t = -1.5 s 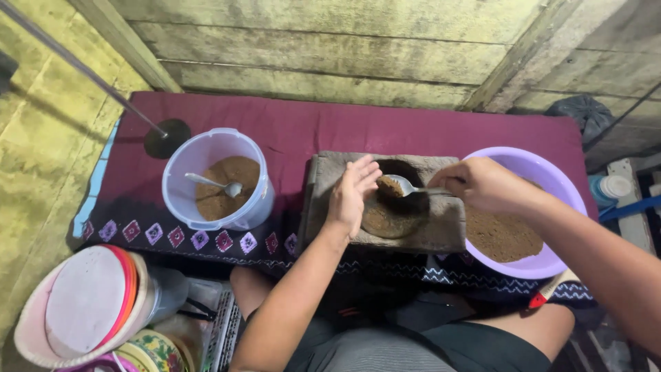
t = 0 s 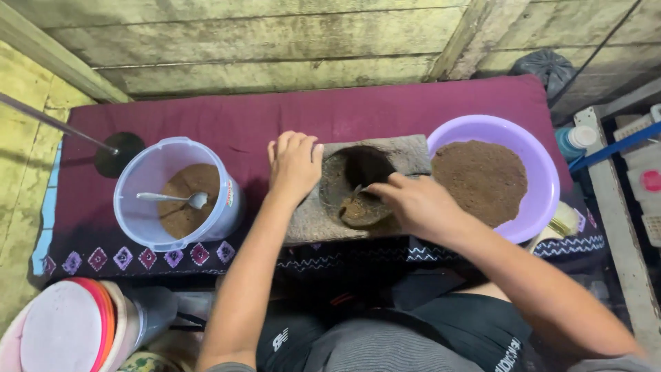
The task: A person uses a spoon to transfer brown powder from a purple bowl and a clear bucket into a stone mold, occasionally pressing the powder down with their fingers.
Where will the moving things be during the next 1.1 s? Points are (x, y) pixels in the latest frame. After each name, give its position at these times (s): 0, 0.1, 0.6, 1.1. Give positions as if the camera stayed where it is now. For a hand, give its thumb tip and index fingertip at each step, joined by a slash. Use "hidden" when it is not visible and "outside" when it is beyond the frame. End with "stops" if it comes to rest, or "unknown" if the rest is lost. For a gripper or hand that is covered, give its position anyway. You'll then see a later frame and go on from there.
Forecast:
rectangular stone mold: (359, 190) (362, 191) (353, 199) (352, 202)
left hand: (322, 146)/(317, 141) (324, 151)/(317, 149) (323, 159)/(315, 156) (322, 162)/(315, 158)
right hand: (386, 199)/(372, 191) (375, 211)/(361, 211) (367, 214)/(366, 217) (381, 185)/(359, 174)

